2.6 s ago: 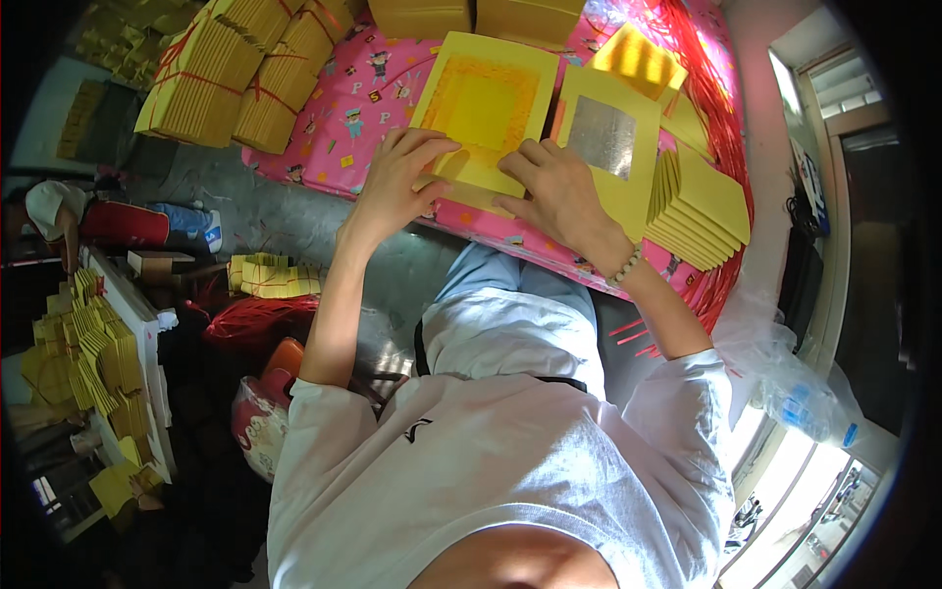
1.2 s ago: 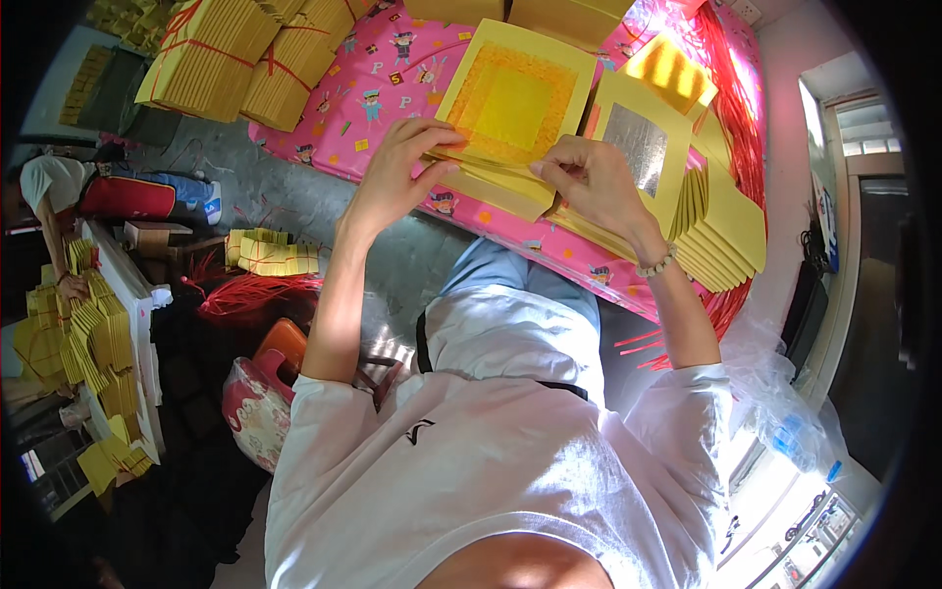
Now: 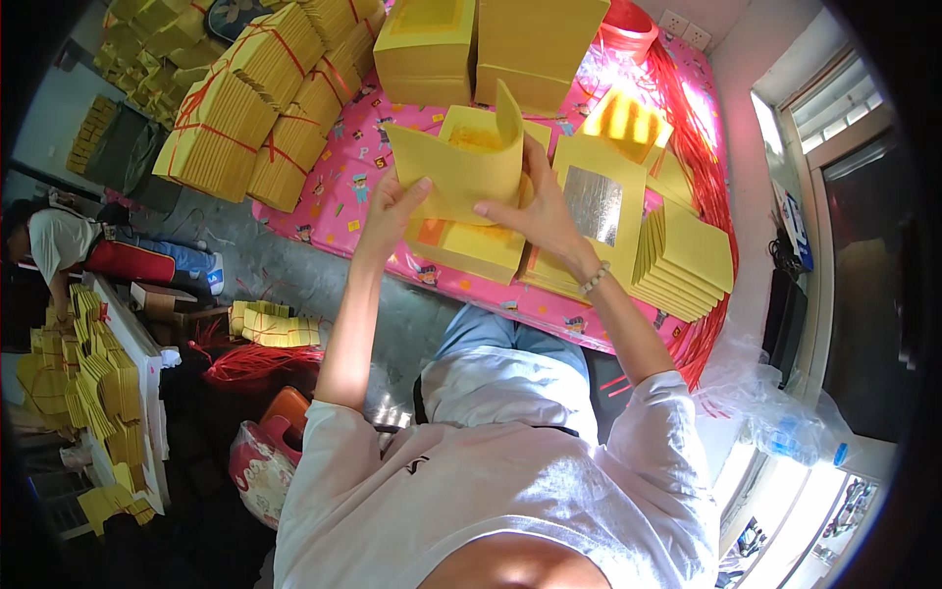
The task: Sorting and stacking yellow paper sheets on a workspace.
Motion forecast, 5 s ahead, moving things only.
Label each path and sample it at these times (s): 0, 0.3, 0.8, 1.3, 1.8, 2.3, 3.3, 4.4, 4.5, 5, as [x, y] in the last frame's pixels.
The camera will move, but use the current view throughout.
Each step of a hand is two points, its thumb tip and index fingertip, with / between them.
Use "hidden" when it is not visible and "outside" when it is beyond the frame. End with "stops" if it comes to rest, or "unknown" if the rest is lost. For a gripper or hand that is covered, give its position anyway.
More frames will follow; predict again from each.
batch of yellow paper sheets: [468, 174] [482, 167] [503, 158] [500, 162] [507, 153] [495, 165] [523, 173] [504, 220] [505, 225] [483, 218]
left hand: [430, 182]/[433, 157] [454, 177]/[446, 136] [481, 171]/[477, 144] [483, 171]/[478, 140] [487, 161]/[481, 121] [482, 171]/[475, 131] [508, 169]/[502, 140] [480, 205]/[479, 176] [478, 208]/[478, 180] [459, 201]/[463, 176]
right hand: [477, 205]/[513, 130] [473, 213]/[492, 151] [492, 188]/[516, 144] [500, 185]/[507, 153] [510, 165]/[519, 136] [504, 184]/[510, 153] [531, 173]/[529, 153] [550, 172]/[538, 170] [552, 171]/[541, 176] [515, 213]/[511, 225]

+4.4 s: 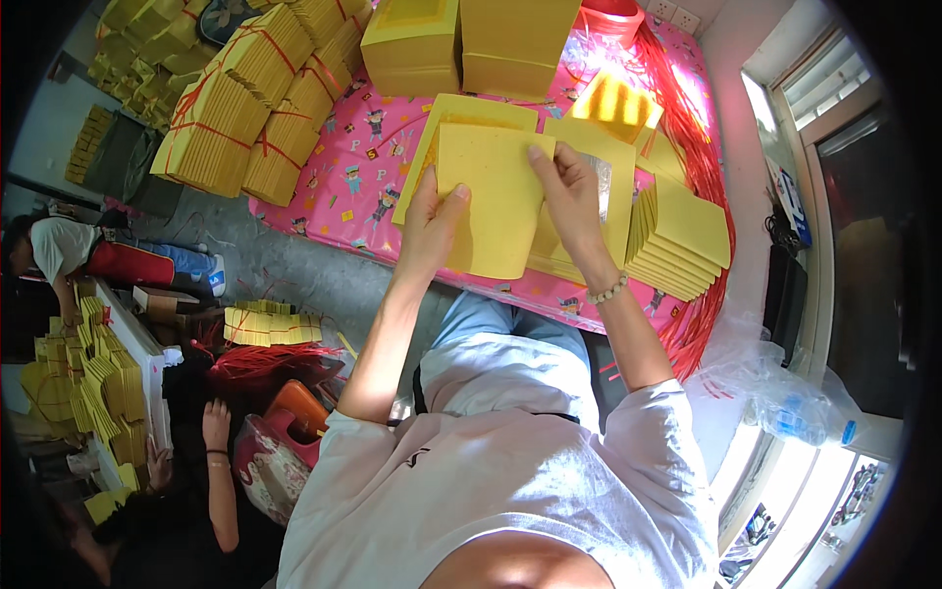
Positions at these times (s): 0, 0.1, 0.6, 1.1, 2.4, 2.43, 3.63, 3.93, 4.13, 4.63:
batch of yellow paper sheets: [490, 199] [492, 205] [470, 203] [442, 193] [352, 208] [352, 209] [344, 204] stops
left hand: [467, 187]/[465, 159] [465, 189]/[464, 163] [446, 183]/[450, 160] [416, 180]/[416, 158] [345, 217]/[339, 207] [345, 219]/[339, 209] [404, 217]/[399, 198] [404, 219]/[399, 200] [403, 219]/[399, 199] [443, 220]/[452, 201]
right hand: [535, 150]/[524, 150] [537, 150]/[526, 156] [502, 193]/[499, 206] [478, 216]/[483, 228] [492, 238]/[497, 230] [493, 236]/[497, 231] [493, 221]/[499, 222] [494, 223]/[498, 224] [493, 222]/[499, 224] [495, 218]/[500, 214]

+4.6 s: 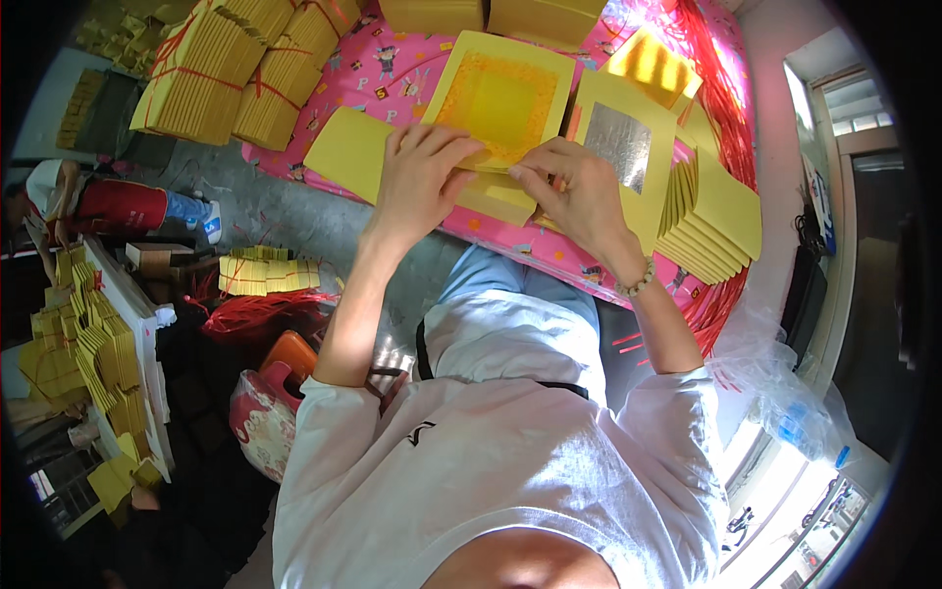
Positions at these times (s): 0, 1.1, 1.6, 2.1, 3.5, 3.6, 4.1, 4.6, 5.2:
batch of yellow paper sheets: [500, 100] [506, 104] [516, 103] [523, 107] [525, 120] [523, 120] [510, 128] [513, 144] [502, 158]
left hand: [464, 171]/[476, 150] [468, 114]/[451, 78] [485, 100]/[485, 66] [498, 97]/[501, 66] [494, 119]/[499, 88] [492, 119]/[497, 89] [485, 129]/[483, 95] [484, 137]/[488, 102] [472, 145]/[479, 115]
right hand: [524, 174]/[529, 170] [501, 151]/[511, 102] [518, 120]/[528, 84] [530, 114]/[529, 95] [527, 146]/[533, 107] [526, 147]/[531, 108] [526, 142]/[528, 110] [550, 113]/[538, 106] [546, 133]/[545, 158]

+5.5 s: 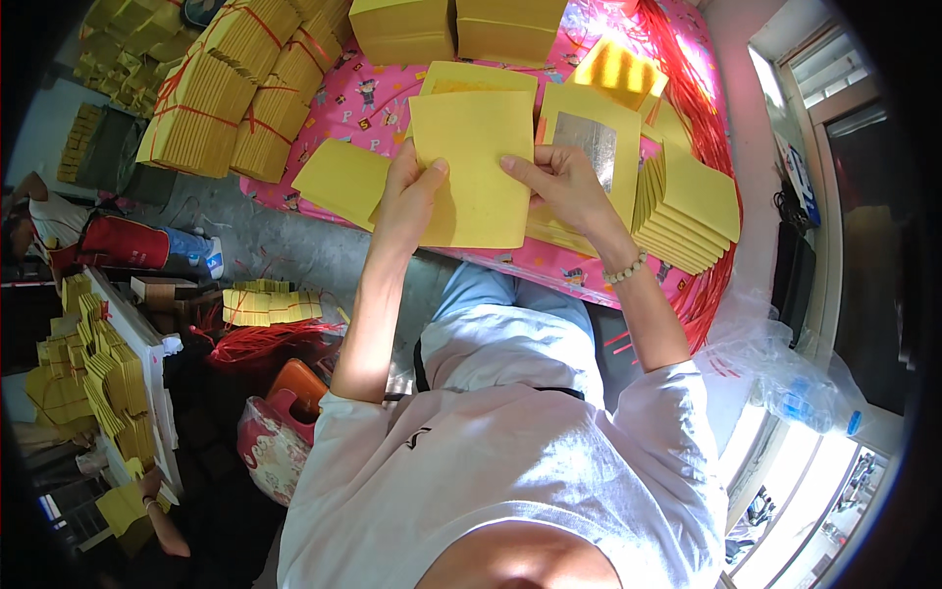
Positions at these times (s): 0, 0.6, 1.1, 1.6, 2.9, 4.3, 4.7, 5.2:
batch of yellow paper sheets: [471, 169] [462, 157] [446, 153] [470, 188] [344, 180] [334, 180] stops
batch of yellow paper sheets: hidden hidden hidden [456, 113] [456, 113] [456, 113] [455, 136] [456, 135]
left hand: [443, 161]/[446, 132] [434, 155]/[432, 124] [420, 159]/[419, 131] [440, 183]/[444, 152] [338, 186]/[327, 177] [366, 185]/[347, 164] [405, 199]/[406, 176] [404, 198]/[406, 177]
right hand: [504, 159]/[505, 180] [499, 185]/[497, 189] [501, 190]/[505, 200] [515, 128]/[510, 141] [499, 183]/[496, 170] [494, 214]/[502, 200] [495, 198]/[501, 198] [495, 192]/[503, 194]

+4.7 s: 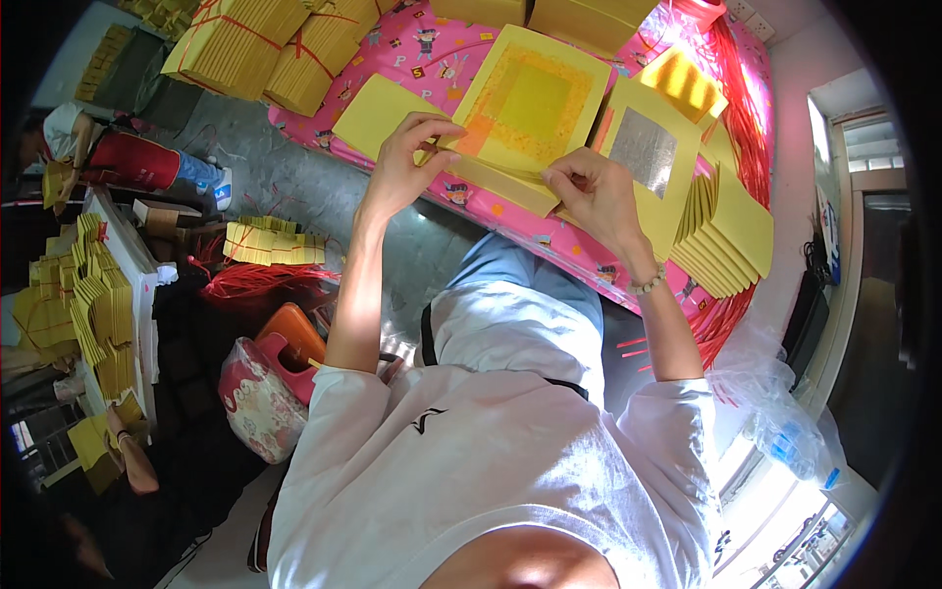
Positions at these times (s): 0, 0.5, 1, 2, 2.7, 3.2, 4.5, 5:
batch of yellow paper sheets: [531, 103] [533, 102] [530, 101] [540, 117] [557, 106] [561, 109] [570, 116] [580, 126]
left hand: [454, 156]/[461, 133] [453, 155]/[460, 134] [457, 157]/[460, 134] [487, 125]/[500, 107] [518, 112]/[514, 77] [529, 94]/[537, 74] [538, 103]/[539, 84] [540, 116]/[541, 94]
right hand: [551, 176]/[555, 178] [552, 170]/[558, 174] [552, 168]/[558, 172] [546, 154]/[589, 78] [545, 145]/[558, 100] [566, 124]/[563, 102] [588, 117]/[579, 102] [590, 139]/[591, 119]

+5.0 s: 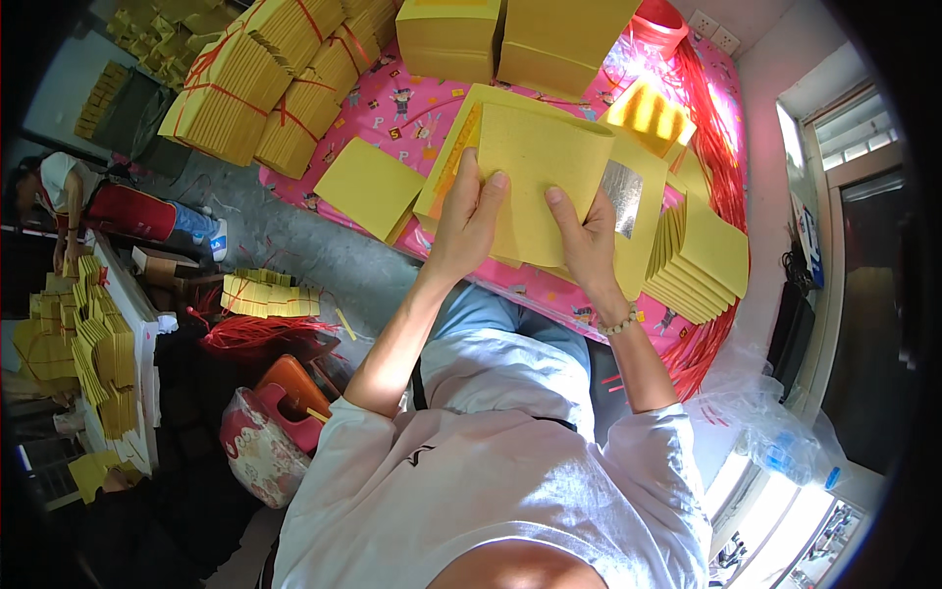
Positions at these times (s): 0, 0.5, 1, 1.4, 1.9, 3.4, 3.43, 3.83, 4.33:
batch of yellow paper sheets: [536, 184] [527, 175] [520, 175] [523, 184] [511, 206] [489, 195] [488, 195] [472, 185] [469, 211]
left hand: [501, 175]/[503, 152] [498, 153]/[502, 139] [493, 153]/[502, 146] [494, 166]/[496, 149] [484, 185]/[490, 168] [458, 180]/[464, 157] [456, 179]/[463, 156] [436, 179]/[441, 158] [429, 199]/[438, 182]
right hand: [550, 191]/[552, 171] [550, 158]/[538, 157] [539, 157]/[527, 162] [550, 163]/[536, 159] [556, 164]/[545, 168] [518, 227]/[514, 230] [517, 231]/[514, 233] [517, 236]/[520, 244] [500, 164]/[504, 186]

